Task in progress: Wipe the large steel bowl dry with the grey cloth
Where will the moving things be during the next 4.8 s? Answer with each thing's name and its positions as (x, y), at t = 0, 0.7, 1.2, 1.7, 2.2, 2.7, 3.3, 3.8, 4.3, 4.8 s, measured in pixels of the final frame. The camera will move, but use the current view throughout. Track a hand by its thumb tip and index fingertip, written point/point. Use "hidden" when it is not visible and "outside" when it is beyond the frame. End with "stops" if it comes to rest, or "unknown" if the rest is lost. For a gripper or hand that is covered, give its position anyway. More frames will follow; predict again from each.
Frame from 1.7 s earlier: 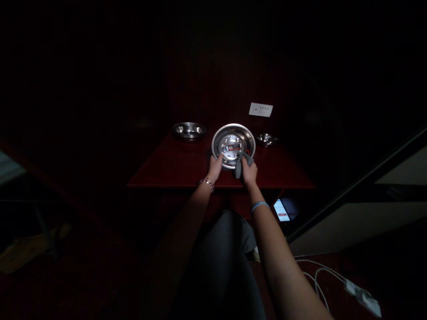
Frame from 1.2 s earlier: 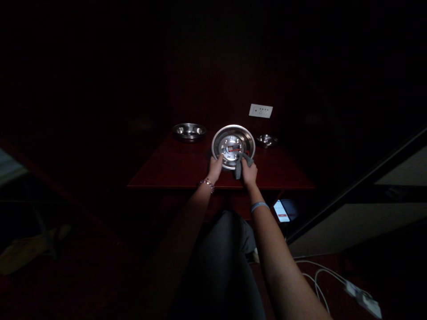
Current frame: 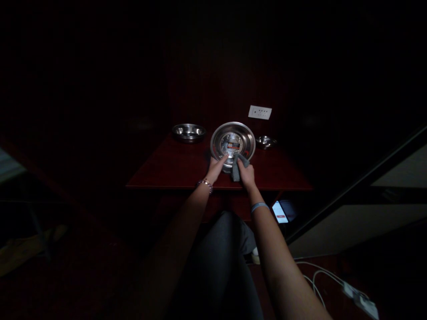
left hand: (228, 155)/(225, 150) (218, 150)/(219, 149) (226, 153)/(224, 150) (221, 152)/(221, 151) (221, 152)/(222, 152) (222, 153)/(222, 152) (223, 156)/(223, 153) (224, 158)/(223, 154) unknown
right hand: (238, 160)/(236, 163) (245, 159)/(243, 160) (246, 159)/(243, 160) (243, 159)/(242, 160) (243, 159)/(242, 160) (243, 159)/(242, 160) (244, 159)/(242, 160) stops

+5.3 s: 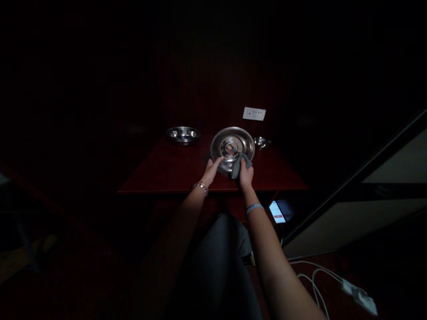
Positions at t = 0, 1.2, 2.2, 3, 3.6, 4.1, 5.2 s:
left hand: (223, 157)/(222, 154) (219, 159)/(220, 155) (218, 159)/(219, 155) (218, 159)/(219, 155) (215, 155)/(218, 153) (212, 154)/(216, 154) (217, 157)/(218, 155)
right hand: (243, 159)/(240, 159) (234, 162)/(234, 161) stops

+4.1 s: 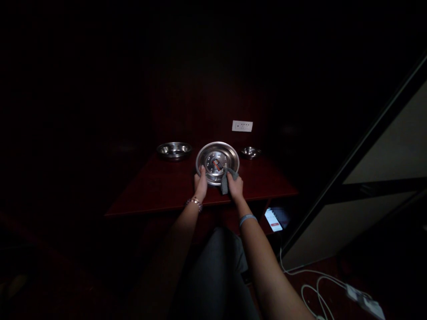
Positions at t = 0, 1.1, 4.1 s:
grey cloth: (226, 178) (226, 178) (206, 172)
right hand: (228, 173)/(226, 173) (227, 172)/(225, 174) (206, 176)/(205, 169)

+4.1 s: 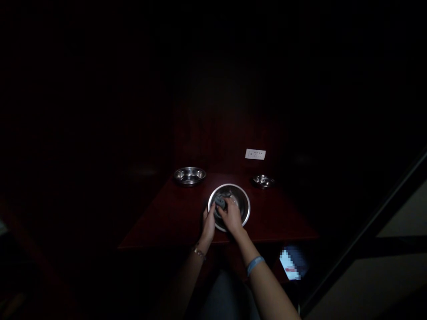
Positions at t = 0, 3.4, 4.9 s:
grey cloth: (220, 202) (239, 209) (238, 216)
right hand: (219, 207)/(219, 199) (243, 206)/(250, 200) (237, 210)/(238, 215)

